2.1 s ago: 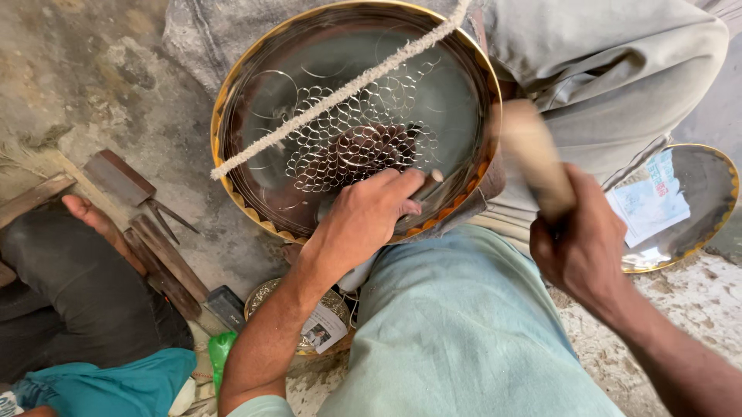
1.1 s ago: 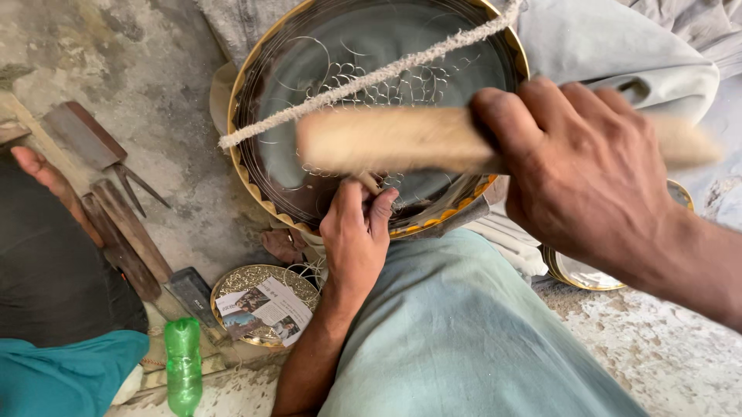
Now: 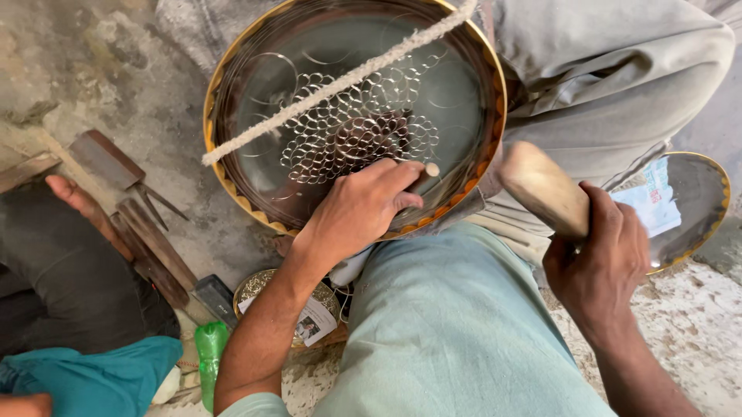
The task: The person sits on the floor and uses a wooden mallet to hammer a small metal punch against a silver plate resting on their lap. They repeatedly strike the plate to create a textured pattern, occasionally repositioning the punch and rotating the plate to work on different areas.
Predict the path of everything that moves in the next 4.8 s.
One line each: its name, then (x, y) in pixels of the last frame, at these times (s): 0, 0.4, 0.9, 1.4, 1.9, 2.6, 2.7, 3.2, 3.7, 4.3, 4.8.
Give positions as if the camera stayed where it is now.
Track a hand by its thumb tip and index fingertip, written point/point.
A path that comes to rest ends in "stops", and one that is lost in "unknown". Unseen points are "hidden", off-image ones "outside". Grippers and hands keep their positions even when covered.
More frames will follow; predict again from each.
wooden mallet: (566, 208) (556, 198) (556, 150) (508, 136) (518, 119) (561, 186) (561, 198) (573, 197) (554, 186) (529, 136) (529, 155)
small metal punch: (421, 177) (436, 187) (379, 178) (353, 197) (370, 176) (429, 178) (431, 179) (412, 178) (447, 185) (383, 171) (346, 193)
left hand: (420, 197)/(424, 169) (415, 195)/(430, 175) (396, 187)/(378, 168) (378, 192)/(355, 190) (392, 185)/(374, 177) (416, 192)/(418, 180) (416, 193)/(421, 182) (417, 197)/(416, 161) (426, 196)/(443, 173) (398, 182)/(382, 163) (371, 189)/(351, 187)
right hand: (568, 225)/(587, 186) (565, 215)/(574, 175) (549, 147)/(527, 109) (511, 139)/(472, 97) (513, 120)/(488, 80) (569, 209)/(586, 157) (565, 220)/(576, 178) (571, 210)/(589, 177) (545, 202)/(565, 183) (539, 140)/(519, 97) (455, 152)/(442, 120)

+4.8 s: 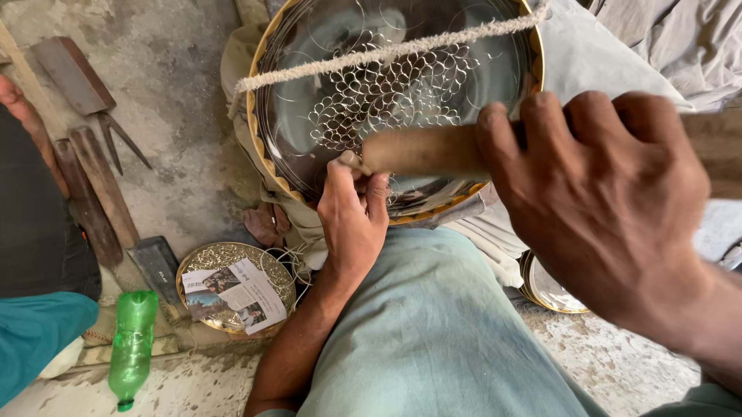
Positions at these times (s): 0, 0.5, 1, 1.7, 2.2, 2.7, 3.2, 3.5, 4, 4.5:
wooden mallet: (574, 151) (450, 141) (519, 96) (569, 179) (542, 229) (532, 226) (544, 230) (548, 230) (556, 175) (589, 140)
small metal punch: (357, 168) (362, 194) (387, 154) (401, 141) (452, 175) (449, 179) (455, 173) (457, 185) (435, 158) (372, 159)
left hand: (385, 170)/(363, 164) (384, 178)/(363, 172) (408, 170)/(387, 151) (418, 165)/(410, 135) (430, 189)/(453, 166) (428, 199)/(451, 175) (435, 192)/(453, 165) (424, 181)/(453, 176) (411, 171)/(432, 153) (392, 163)/(373, 156)
right hand: (502, 137)/(500, 103) (474, 137)/(458, 88) (556, 113)/(536, 77) (570, 203)/(582, 153) (521, 251)/(551, 223) (507, 244)/(539, 218) (510, 250)/(544, 222) (513, 247)/(548, 223) (532, 205)/(544, 174) (521, 135)/(519, 109)

